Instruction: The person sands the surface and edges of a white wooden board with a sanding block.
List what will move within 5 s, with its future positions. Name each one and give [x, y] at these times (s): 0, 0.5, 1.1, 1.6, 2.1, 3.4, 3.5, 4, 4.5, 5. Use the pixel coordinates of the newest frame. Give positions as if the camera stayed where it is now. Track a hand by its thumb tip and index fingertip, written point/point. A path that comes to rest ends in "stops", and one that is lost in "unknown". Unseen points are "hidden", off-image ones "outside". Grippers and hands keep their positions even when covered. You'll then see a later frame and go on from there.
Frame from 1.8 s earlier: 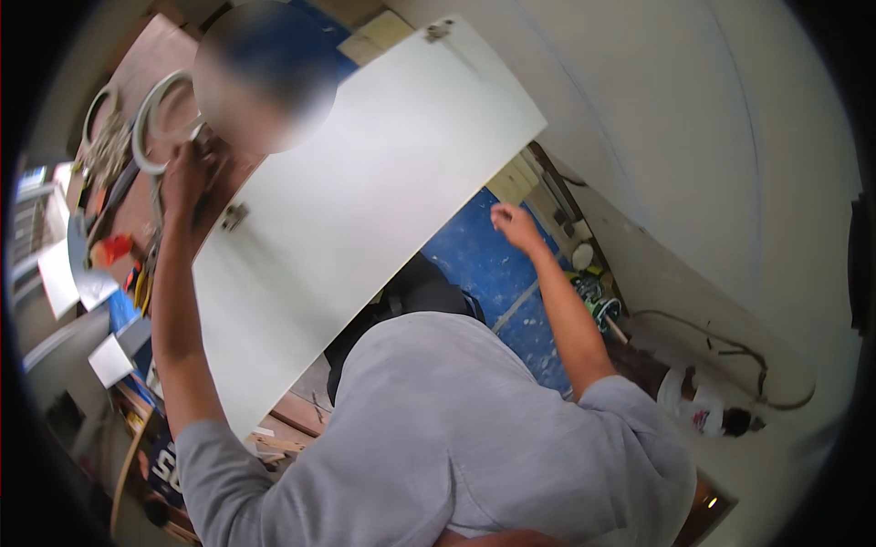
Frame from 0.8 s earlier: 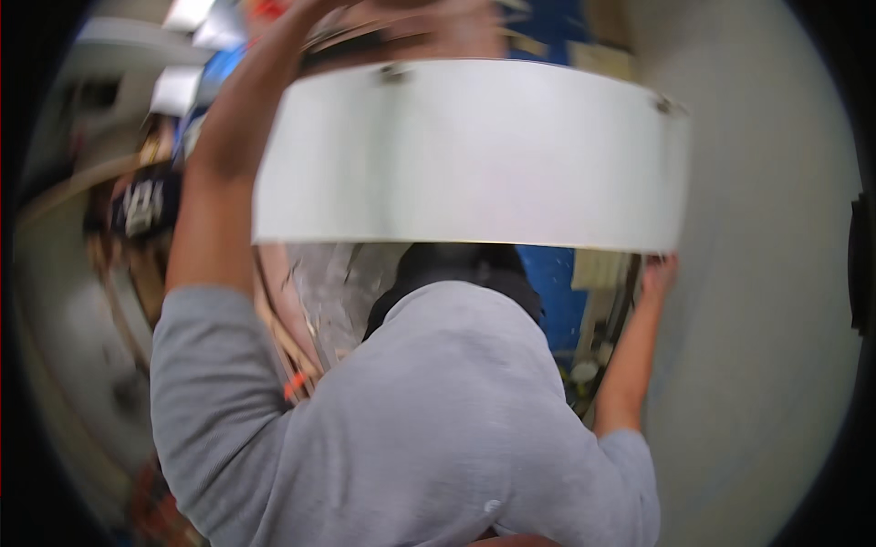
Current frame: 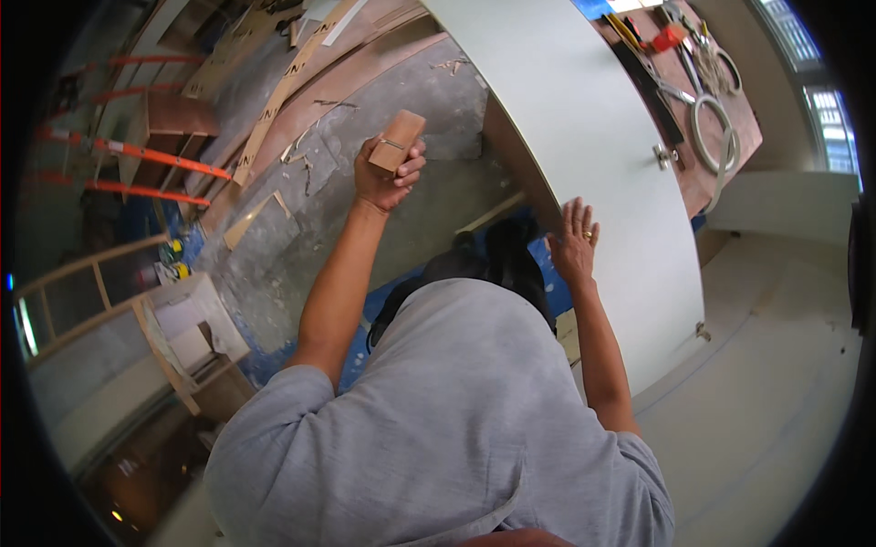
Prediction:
small wooden hand plane block: [397, 142] [472, 199] [650, 320] [626, 305] [603, 186] stops
left hand: [376, 133]/[416, 133] [456, 167]/[483, 186] [612, 303]/[611, 315] [564, 289]/[565, 301] [423, 153]/[442, 161] [417, 18]/[435, 9] [419, 18]/[438, 11] [413, 18]/[425, 14] [419, 9]/[437, 4] [423, 14]/[436, 11]
right hand: [554, 234]/[572, 202] [499, 234]/[505, 167] [624, 313]/[651, 295] [620, 283]/[622, 266] [585, 181]/[606, 156] [420, 15]/[431, 3] [421, 15]/[430, 3] [422, 15]/[432, 5] [430, 23]/outside [426, 17]/[428, 4]

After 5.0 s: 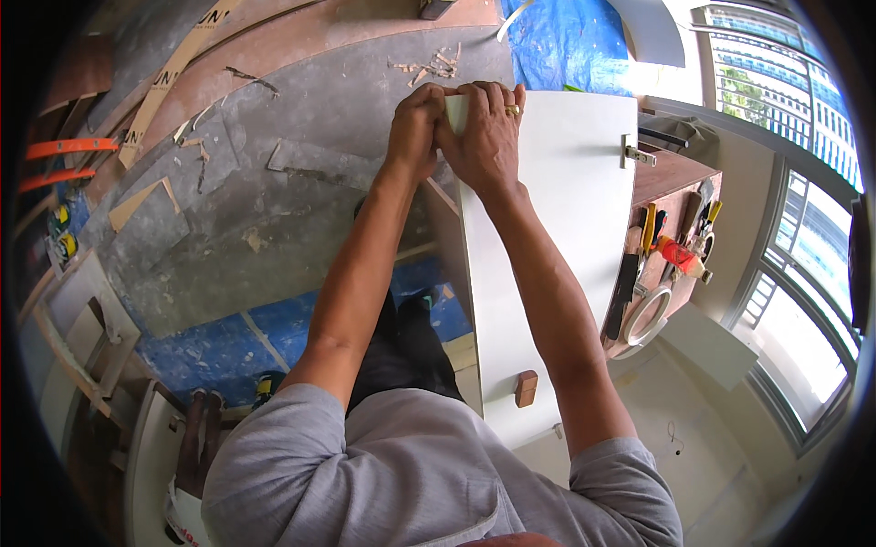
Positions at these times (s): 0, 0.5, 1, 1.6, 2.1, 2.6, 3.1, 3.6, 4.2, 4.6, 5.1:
small wooden hand plane block: [526, 388] [526, 388] [526, 388] [526, 388] [526, 388] [520, 391] [460, 472] [467, 487] [510, 487] [514, 471] [494, 466]
left hand: [436, 92]/[459, 92] [445, 143]/[462, 141] [447, 165]/[447, 161] [467, 277]/[450, 263] [467, 368]/[454, 363] [416, 391]/[407, 379] [439, 458]/[457, 449] [456, 476]/[464, 466] [494, 473]/[490, 455] [443, 442]/[441, 439] [494, 459]/[485, 439]
right hand: [440, 118]/[458, 90] [459, 100]/[475, 80] [524, 381]/[531, 374] [500, 381]/[534, 375] [507, 382]/[540, 370] [501, 379]/[530, 367] [451, 463]/[458, 450] [482, 471]/[491, 444] [513, 476]/[512, 458] [517, 460]/[515, 444] [497, 456]/[495, 441]

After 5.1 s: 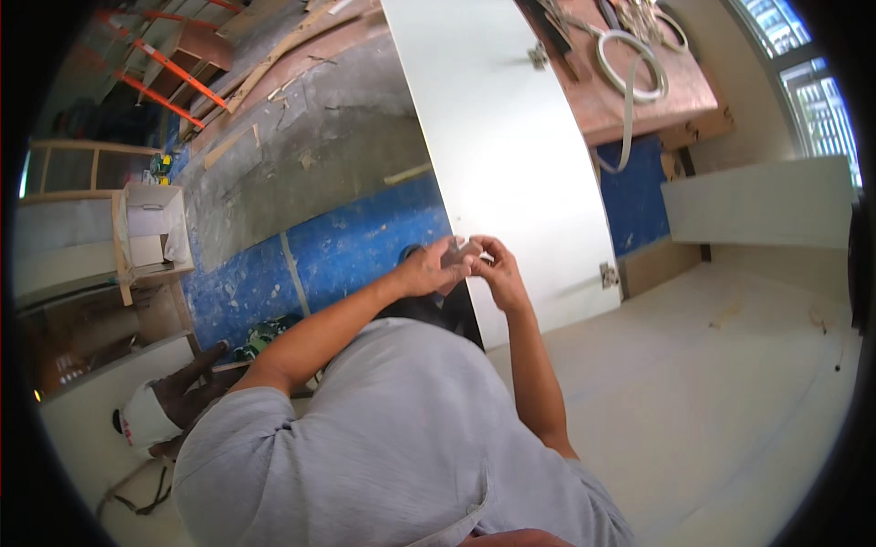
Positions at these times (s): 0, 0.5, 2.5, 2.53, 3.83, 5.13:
small wooden hand plane block: [456, 263] [376, 216] [410, 123] [410, 124] [358, 26] outside
left hand: [465, 269]/[457, 245] [383, 207]/[387, 212] [414, 103]/[418, 106] [415, 102]/[419, 105] [364, 12]/[357, 16] outside
right hand: [469, 256]/[471, 241] [442, 213]/[450, 180] [408, 141]/[408, 88] [408, 140]/[407, 85] [507, 89]/[522, 81] [541, 85]/[565, 90]

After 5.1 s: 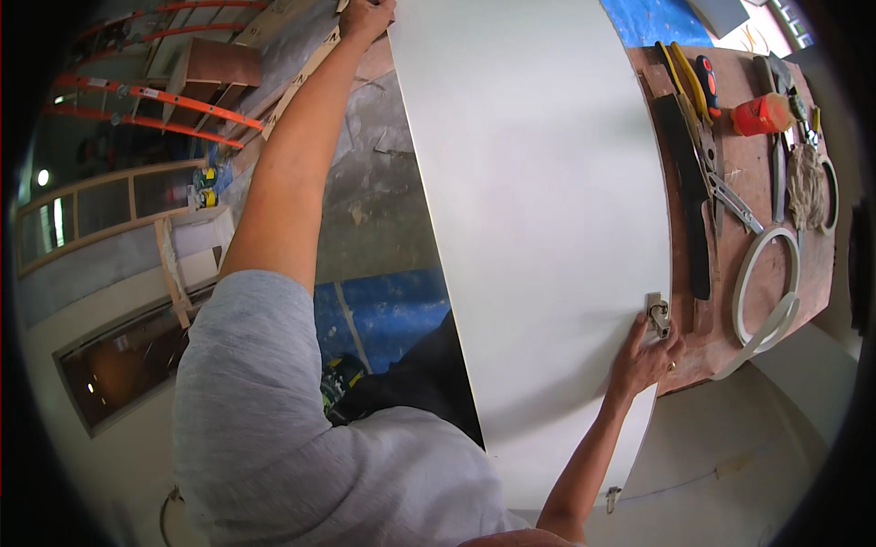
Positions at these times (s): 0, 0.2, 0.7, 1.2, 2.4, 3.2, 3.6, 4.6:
small wooden hand plane block: [376, 5] [379, 12] [378, 26] [388, 59] [424, 184] [436, 212] [434, 265] [467, 402]
tangle of curly white shavings: hidden hidden hidden hidden hidden hidden [452, 270] [479, 402]
left hand: outside outside [390, 16]/[364, 15] [413, 70]/[368, 49] [449, 198]/[399, 169] [450, 217]/[410, 189] [459, 275]/[411, 251] [486, 408]/[456, 395]
right hand: [643, 316]/[671, 318] [644, 314]/[673, 316] [644, 309]/[672, 314] [644, 305]/[673, 308] [645, 296]/[677, 300] [558, 366]/[610, 336] [555, 362]/[606, 331] [559, 381]/[612, 349]

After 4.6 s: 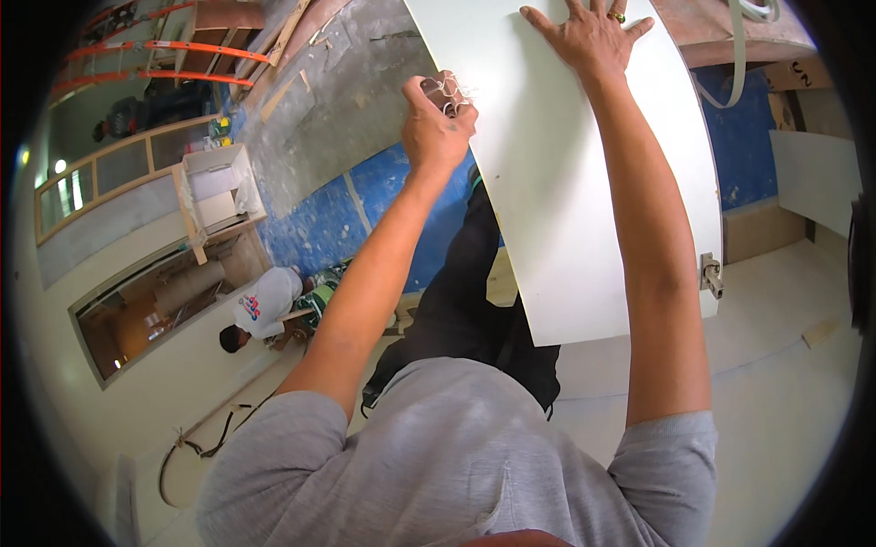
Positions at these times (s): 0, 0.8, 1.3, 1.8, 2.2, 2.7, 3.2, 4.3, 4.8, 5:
small wooden hand plane block: [439, 96] [479, 192] [507, 262] [497, 361] [449, 317] [488, 328] [406, 338] outside outside hidden
tangle of curly white shavings: [456, 96] [499, 196] [531, 256] [534, 383] [521, 348] [494, 279] hidden hidden hidden hidden
left hand: [468, 107]/[424, 84] [511, 204]/[466, 182] [533, 273]/[489, 251] [513, 370]/[479, 344] [448, 318]/[449, 293] [490, 360]/[443, 273] [398, 322]/[408, 321] outside outside outside

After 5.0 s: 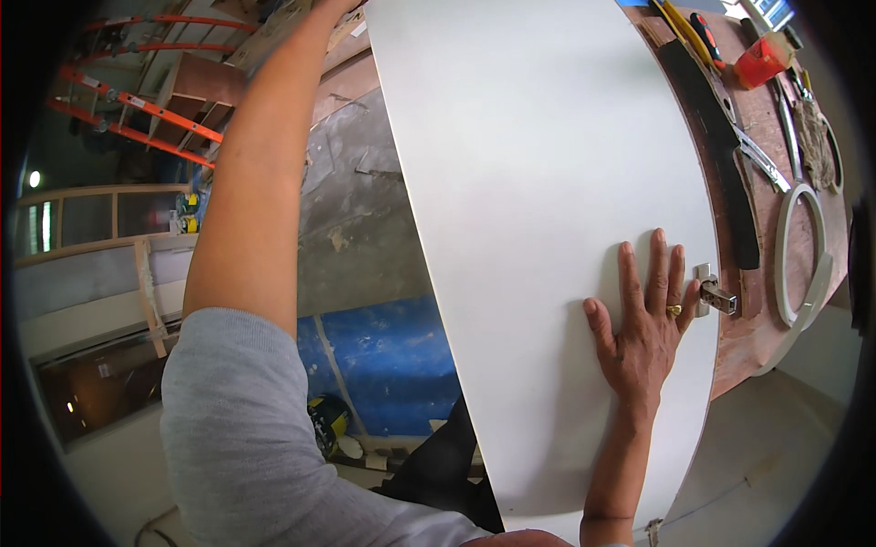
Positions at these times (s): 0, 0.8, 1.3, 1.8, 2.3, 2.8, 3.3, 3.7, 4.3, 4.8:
small wooden hand plane block: hidden hidden hidden hidden hidden [374, 69] [378, 115] [393, 162] [411, 246] [428, 321]
left hand: outside outside outside [369, 10]/[352, 8] [377, 33]/[353, 25] [394, 74]/[361, 47] [405, 132]/[350, 95] [430, 182]/[376, 141] [445, 264]/[390, 224] [458, 332]/[406, 299]
right hand: [587, 299]/[625, 249] [590, 292]/[629, 244] [590, 285]/[628, 238] [586, 284]/[628, 235] [585, 280]/[625, 232] [588, 271]/[626, 225] [585, 266]/[621, 219] [588, 262]/[623, 214] [586, 259]/[623, 209] [582, 261]/[619, 208]

